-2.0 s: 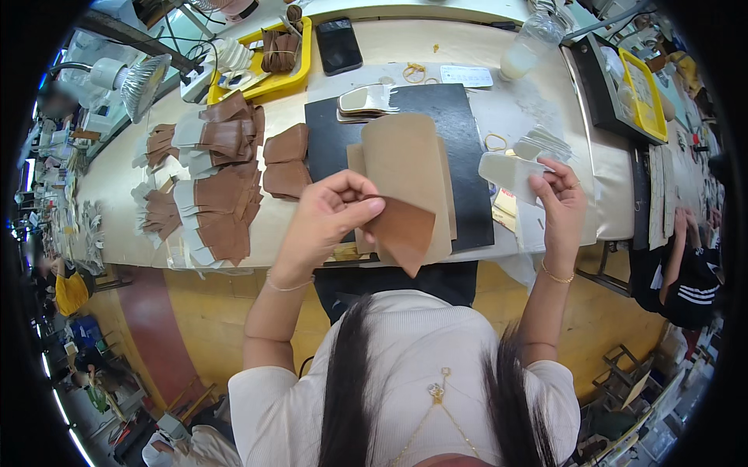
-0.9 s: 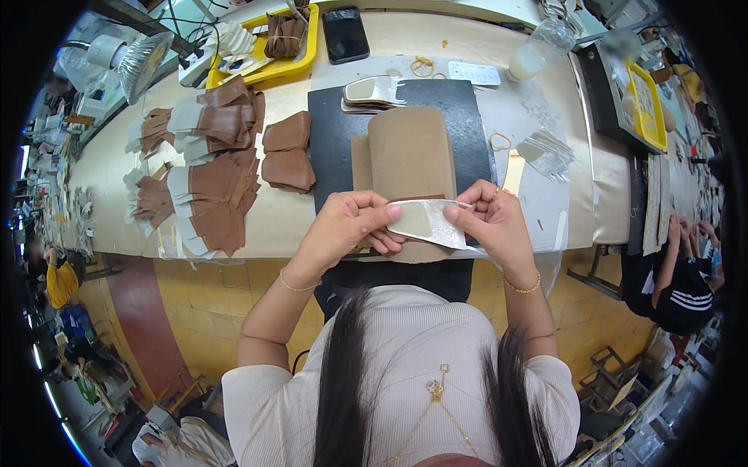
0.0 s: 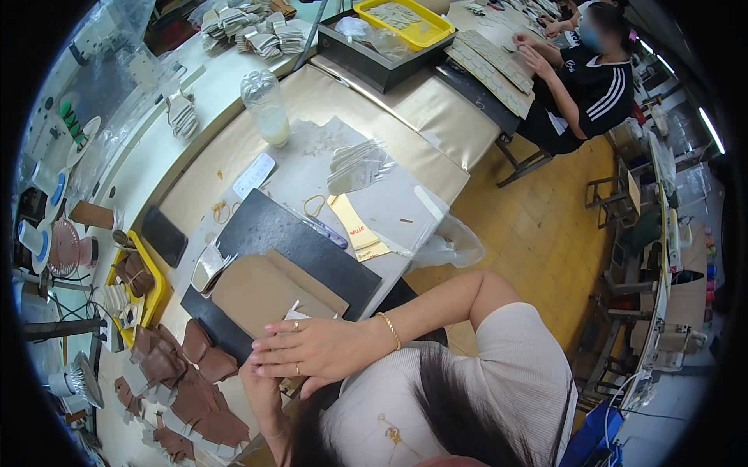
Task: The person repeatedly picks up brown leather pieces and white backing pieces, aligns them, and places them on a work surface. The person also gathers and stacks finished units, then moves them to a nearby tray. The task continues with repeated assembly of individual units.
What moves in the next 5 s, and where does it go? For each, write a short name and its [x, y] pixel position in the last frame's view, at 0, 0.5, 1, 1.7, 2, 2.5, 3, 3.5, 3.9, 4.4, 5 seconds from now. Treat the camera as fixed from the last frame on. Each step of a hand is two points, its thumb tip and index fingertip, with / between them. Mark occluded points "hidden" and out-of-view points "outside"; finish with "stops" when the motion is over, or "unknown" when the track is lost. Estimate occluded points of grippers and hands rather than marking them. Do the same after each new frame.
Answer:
white backing piece: [296, 318] [296, 338] [179, 257] [207, 269] stops
brown leather piece: [217, 364] [217, 364] [217, 364] [217, 364] [217, 364] [218, 361] [188, 357] [281, 336] [275, 321] [276, 318] [281, 311]
white backing piece: hidden hidden hidden hidden hidden [357, 186] [360, 188] [306, 310] [293, 327] [291, 329] [283, 325]
left hand: [272, 351]/[277, 346] [275, 352]/[278, 361] [163, 281]/[176, 282] [185, 347]/[176, 344] [197, 352]/[185, 346] [191, 347]/[185, 346] [190, 372]/[183, 369] [254, 331]/[273, 336] [251, 334]/[285, 342] [272, 338]/[285, 343] [277, 341]/[281, 345]
right hand: [309, 397]/[261, 369] [316, 356]/[284, 300] [379, 174]/[365, 155] [374, 175]/[361, 161] [372, 178]/[359, 163] [375, 184]/[373, 178] [372, 191]/[373, 185] [315, 287]/[319, 282] [295, 304]/[303, 299] [297, 304]/[305, 298] [322, 378]/[273, 351]

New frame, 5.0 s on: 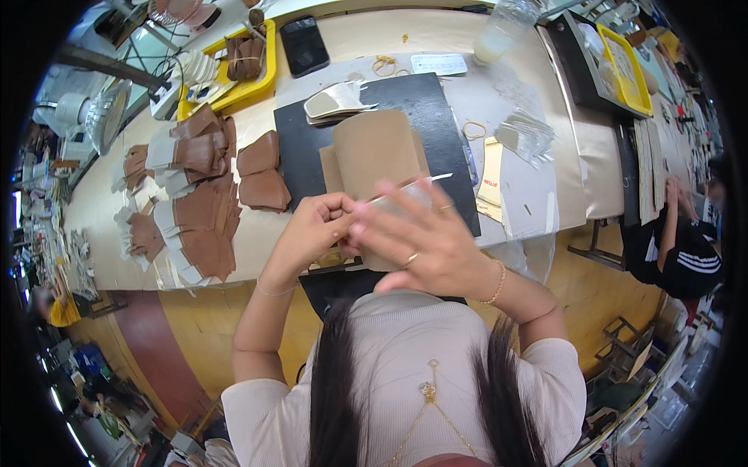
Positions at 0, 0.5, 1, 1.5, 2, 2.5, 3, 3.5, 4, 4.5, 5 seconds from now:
white backing piece: [400, 203] [390, 213] [331, 95] stops
brown leather piece: [264, 189] [264, 189] [264, 189] [264, 189] [267, 189] [352, 217] [374, 198] [376, 194] [384, 194] hidden hidden
white backing piece: hidden hidden hidden hidden [513, 152] [505, 152] [407, 216] [402, 216] [397, 215] [393, 210] [369, 162]
left hand: [364, 213]/[361, 220] [364, 217]/[352, 224] [308, 92]/[303, 106] [251, 192]/[240, 183] [254, 190]/[247, 191] [318, 212]/[314, 203] [348, 183]/[369, 214] [353, 185]/[369, 216] [370, 208]/[366, 217] [364, 209]/[358, 218] [324, 156]/[328, 168]
right hand: [383, 280]/[370, 220] [431, 249]/[428, 163] [525, 147]/[532, 128] [524, 151]/[528, 137] [518, 164]/[522, 158] [515, 156]/[512, 145] [416, 201]/[420, 197] [408, 200]/[413, 198] [407, 200]/[416, 179] [381, 286]/[356, 206] [495, 174]/[513, 152]

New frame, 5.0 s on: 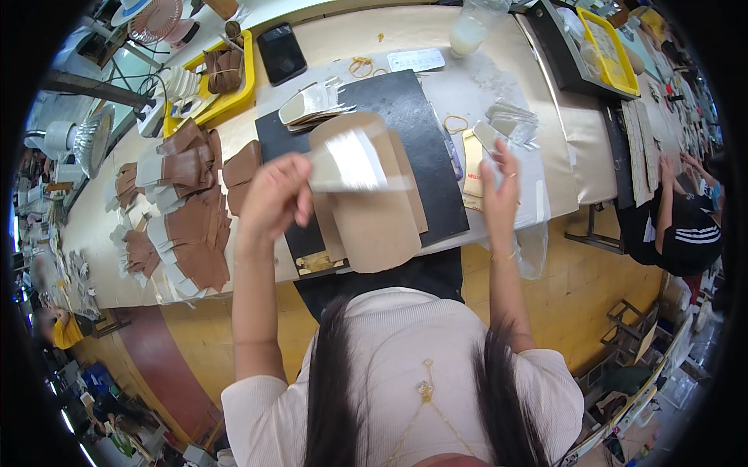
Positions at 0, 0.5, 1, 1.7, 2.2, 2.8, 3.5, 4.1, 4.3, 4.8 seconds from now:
white backing piece: [348, 165] [305, 102] stops
brown leather piece: [238, 200] [238, 200] [238, 200] [242, 201] [241, 223] [349, 237] [338, 216] [354, 208] [356, 208] [374, 247]
white backing piece: [487, 139] [498, 138] [497, 136] [491, 138] [484, 136] [402, 223] [368, 229] stops
left hand: [303, 162]/[309, 174] [251, 123]/[244, 133] [237, 198]/[227, 190] [240, 197]/[231, 191] [250, 216]/[245, 215] [343, 205]/[353, 223] [326, 197]/[353, 230] [351, 219]/[352, 229] [350, 220]/[351, 229] [342, 222]/[339, 233]
right hand: [479, 167]/[497, 143] [495, 150]/[520, 132] [505, 145]/[508, 138] [500, 145]/[503, 139] [496, 144]/[499, 134] [432, 201]/[437, 202] [392, 207]/[404, 210] [391, 207]/[414, 204] [402, 206]/[420, 177] [401, 266]/[380, 179]

